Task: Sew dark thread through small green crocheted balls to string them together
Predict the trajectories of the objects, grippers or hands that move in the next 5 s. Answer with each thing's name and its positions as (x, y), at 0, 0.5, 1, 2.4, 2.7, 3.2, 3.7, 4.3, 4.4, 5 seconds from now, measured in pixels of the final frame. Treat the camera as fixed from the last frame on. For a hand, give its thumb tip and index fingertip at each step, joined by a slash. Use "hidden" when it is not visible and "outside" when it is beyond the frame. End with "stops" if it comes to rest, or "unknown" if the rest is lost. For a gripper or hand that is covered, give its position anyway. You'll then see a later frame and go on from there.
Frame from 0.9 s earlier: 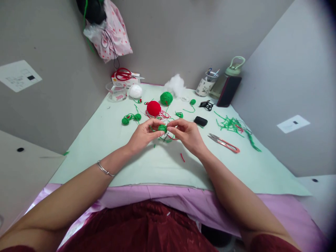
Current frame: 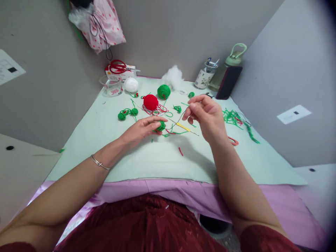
small green crocheted ball: (161, 126) (159, 122) (158, 123) (159, 122) (159, 122) (161, 124) (159, 124) (159, 130) (159, 130) (154, 120)
sewing needle with dark thread: (186, 104) (166, 121) (165, 123) (164, 121) (165, 122) (166, 123) (164, 124) (162, 127) (168, 117) (189, 104)
left hand: (162, 125)/(167, 121) (161, 123)/(164, 118) (162, 127)/(162, 120) (163, 127)/(160, 119) (163, 128)/(160, 120) (165, 130)/(162, 121) (164, 128)/(161, 121) (163, 132)/(162, 130) (163, 133)/(162, 130) (160, 126)/(160, 118)
right hand: (190, 102)/(189, 106) (170, 122)/(167, 125) (169, 124)/(167, 130) (163, 122)/(166, 124) (166, 124)/(166, 124) (164, 125)/(166, 123) (163, 125)/(166, 126) (165, 125)/(165, 130) (170, 119)/(171, 124) (190, 104)/(188, 108)

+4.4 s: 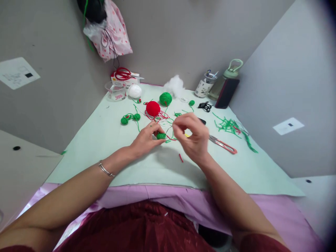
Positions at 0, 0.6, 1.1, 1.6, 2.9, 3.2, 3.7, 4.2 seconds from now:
small green crocheted ball: (161, 136) (157, 126) (156, 127) (158, 119) (158, 130) (161, 128) (162, 129) (164, 133)
sewing needle with dark thread: (172, 124) (192, 113) (176, 130) (166, 127) (206, 107) (206, 106) (203, 107) (203, 108)
left hand: (165, 139)/(164, 136) (162, 132)/(162, 124) (160, 132)/(160, 126) (159, 124)/(159, 116) (159, 136)/(162, 128) (162, 134)/(163, 125) (164, 135)/(162, 126) (163, 141)/(166, 131)
right hand: (173, 126)/(174, 130) (193, 114)/(190, 117) (182, 131)/(177, 132) (168, 129)/(167, 129) (206, 108)/(201, 113) (207, 107)/(203, 112) (204, 107)/(200, 112) (204, 108)/(200, 113)

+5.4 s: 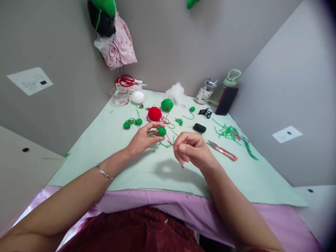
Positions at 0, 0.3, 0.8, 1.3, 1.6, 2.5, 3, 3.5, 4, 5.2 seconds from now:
small green crocheted ball: (162, 131) (160, 128) (159, 127) (160, 128) (161, 129) (158, 127) (160, 129) (160, 127) (161, 130) (165, 141)
sewing needle with dark thread: (175, 145) (169, 142) (164, 136) (163, 135) (162, 136) (160, 137) (161, 137) (163, 135) (163, 136) (182, 125)
left hand: (166, 138)/(164, 128) (163, 133)/(162, 123) (161, 129)/(158, 125) (162, 130)/(157, 126) (163, 131)/(157, 129) (162, 130)/(159, 124) (162, 130)/(159, 127) (162, 130)/(157, 126) (164, 132)/(158, 130) (166, 146)/(168, 140)
right hand: (178, 146)/(175, 148) (172, 141)/(170, 142) (165, 137)/(165, 138) (164, 137)/(164, 139) (162, 138)/(163, 140) (160, 139)/(161, 140) (160, 139)/(161, 140) (161, 138)/(162, 140) (162, 137)/(163, 140) (185, 122)/(187, 127)

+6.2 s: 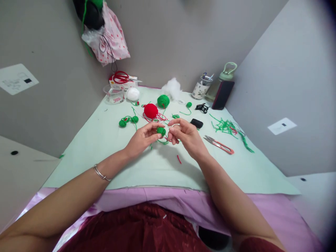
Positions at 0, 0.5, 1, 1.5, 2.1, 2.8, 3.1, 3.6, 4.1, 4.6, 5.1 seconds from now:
small green crocheted ball: (161, 132) (156, 126) (157, 130) (159, 131) (156, 127) (155, 127) (155, 127) (156, 127) (157, 129) (158, 130) (161, 134)
sewing needle with dark thread: (167, 126) (165, 128) (163, 132) (182, 115) (166, 127) (161, 133) (161, 132) (160, 133) (161, 133) (162, 132) (164, 132)
left hand: (163, 135)/(165, 127) (159, 131)/(158, 123) (162, 135)/(157, 129) (161, 135)/(161, 128) (159, 131)/(159, 124) (158, 130)/(157, 123) (159, 131)/(156, 124) (159, 130)/(156, 125) (161, 133)/(157, 127) (161, 133)/(158, 128) (165, 139)/(164, 133)
right hand: (169, 127)/(168, 127) (167, 129)/(167, 131) (163, 134)/(163, 135) (184, 116)/(184, 118) (169, 128)/(167, 130) (164, 135)/(163, 137) (163, 135)/(162, 137) (161, 133)/(162, 136) (159, 132)/(164, 136) (162, 132)/(163, 128) (164, 132)/(165, 134)

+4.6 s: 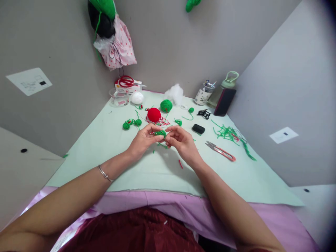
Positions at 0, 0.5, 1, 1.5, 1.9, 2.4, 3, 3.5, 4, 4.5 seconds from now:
small green crocheted ball: (161, 134) (164, 138) (167, 146) (164, 137) (162, 133) stops
sewing needle with dark thread: (166, 136) (168, 136) (178, 126) (177, 127) (168, 134) stops
left hand: (164, 137)/(161, 132) (168, 143)/(167, 138) (171, 147)/(173, 147) (165, 141)/(167, 134) (163, 138)/(165, 129) (163, 139)/(165, 130) (162, 140)/(167, 131) (165, 139)/(166, 131) (164, 137)/(164, 130) (167, 139)/(165, 131)
right hand: (166, 136)/(167, 132) (167, 136)/(169, 138) (181, 125)/(182, 129) (180, 129)/(179, 129) (173, 134)/(169, 136) (173, 135)/(169, 137) (173, 136)/(169, 139) (170, 136)/(170, 138) (172, 137)/(166, 137) (167, 137)/(170, 137)

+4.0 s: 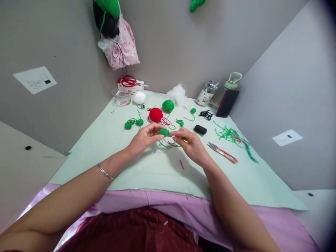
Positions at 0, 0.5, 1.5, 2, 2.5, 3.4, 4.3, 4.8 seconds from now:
small green crocheted ball: (164, 132) (166, 134) (166, 135) (167, 136) (166, 134) (167, 135) (163, 145) (162, 144)
sewing needle with dark thread: (171, 134) (171, 135) (172, 136) (172, 137) (172, 135) (172, 137) (173, 135) (165, 143)
left hand: (166, 137)/(166, 130) (169, 139)/(167, 132) (169, 140)/(168, 133) (170, 141)/(168, 133) (169, 139)/(168, 132) (170, 140)/(169, 133) (164, 149)/(165, 147) (166, 148)/(165, 147)
right hand: (174, 137)/(168, 137) (170, 137)/(172, 138) (171, 139)/(170, 139) (169, 138)/(171, 136) (171, 138)/(171, 137) (168, 138)/(170, 137) (172, 136)/(172, 138) (166, 144)/(163, 145)

